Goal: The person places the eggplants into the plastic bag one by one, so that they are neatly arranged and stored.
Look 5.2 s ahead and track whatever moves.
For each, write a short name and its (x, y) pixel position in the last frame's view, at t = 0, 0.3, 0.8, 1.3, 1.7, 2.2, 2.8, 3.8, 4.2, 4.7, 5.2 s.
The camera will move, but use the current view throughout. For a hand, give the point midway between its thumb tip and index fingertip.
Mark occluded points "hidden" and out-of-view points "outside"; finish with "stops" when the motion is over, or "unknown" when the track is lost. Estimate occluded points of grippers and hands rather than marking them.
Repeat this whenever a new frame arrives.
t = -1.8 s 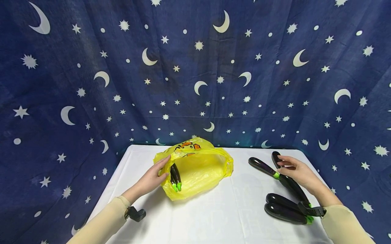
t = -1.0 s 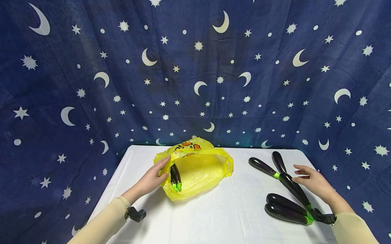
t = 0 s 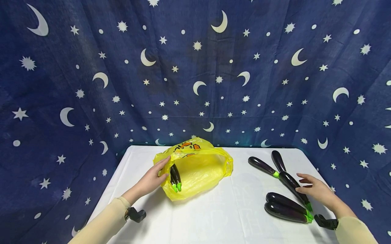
dark purple eggplant: (294, 188) (294, 188) (294, 188) (294, 188) (295, 188) (296, 190) (297, 191) (298, 192) (300, 188) (298, 176) (292, 170)
right hand: (299, 182) (300, 186) (301, 189) (301, 188) (301, 188) (300, 189) (303, 191) (305, 193) (307, 188) (305, 177) (298, 171)

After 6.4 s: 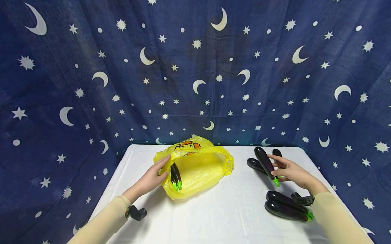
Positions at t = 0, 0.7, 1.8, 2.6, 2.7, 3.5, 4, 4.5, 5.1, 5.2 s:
dark purple eggplant: (266, 164) (251, 165) (229, 170) (213, 170) (210, 169) (194, 167) (185, 167) (183, 167) stops
right hand: (272, 164) (257, 166) (234, 171) (217, 171) (214, 170) (198, 167) (188, 166) (184, 165) stops

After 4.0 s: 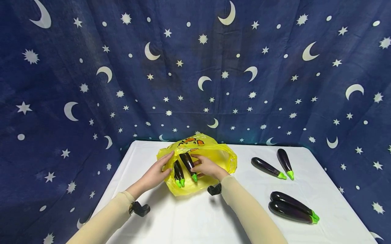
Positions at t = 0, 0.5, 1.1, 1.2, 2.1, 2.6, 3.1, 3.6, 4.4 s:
right hand: (191, 164) (188, 163) (185, 163) (185, 163) (184, 164) (185, 164) (187, 164) (190, 165) (206, 172)

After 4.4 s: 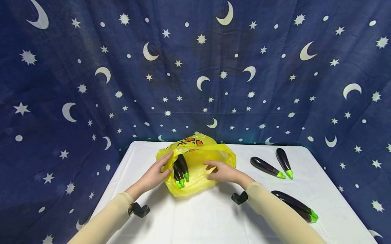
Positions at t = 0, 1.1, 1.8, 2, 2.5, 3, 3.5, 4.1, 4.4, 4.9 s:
right hand: (205, 172) (243, 169) (266, 163) (272, 162) (281, 160) (287, 157) (294, 157) (295, 161) (293, 161) (291, 160)

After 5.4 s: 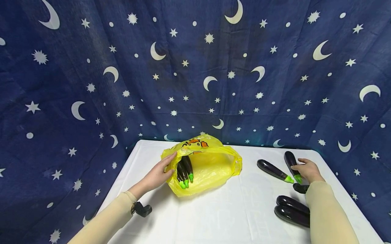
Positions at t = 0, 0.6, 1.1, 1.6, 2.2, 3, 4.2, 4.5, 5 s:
dark purple eggplant: (292, 165) (292, 165) (296, 158) (290, 150) (283, 149) (270, 147) (249, 150) (244, 153) (237, 157)
right hand: (300, 164) (300, 164) (304, 157) (298, 149) (288, 147) (276, 146) (255, 148) (250, 150) (242, 156)

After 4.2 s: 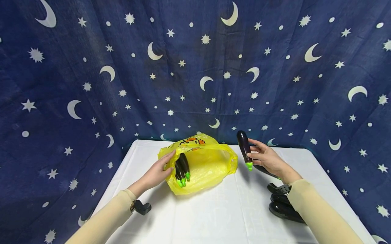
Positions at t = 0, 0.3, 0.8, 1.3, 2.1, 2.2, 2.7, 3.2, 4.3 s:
dark purple eggplant: (245, 148) (240, 151) (233, 155) (226, 161) (214, 167) (212, 167) (207, 168) (200, 166) (193, 163)
right hand: (250, 147) (245, 149) (237, 154) (230, 160) (218, 166) (216, 166) (210, 167) (203, 165) (194, 158)

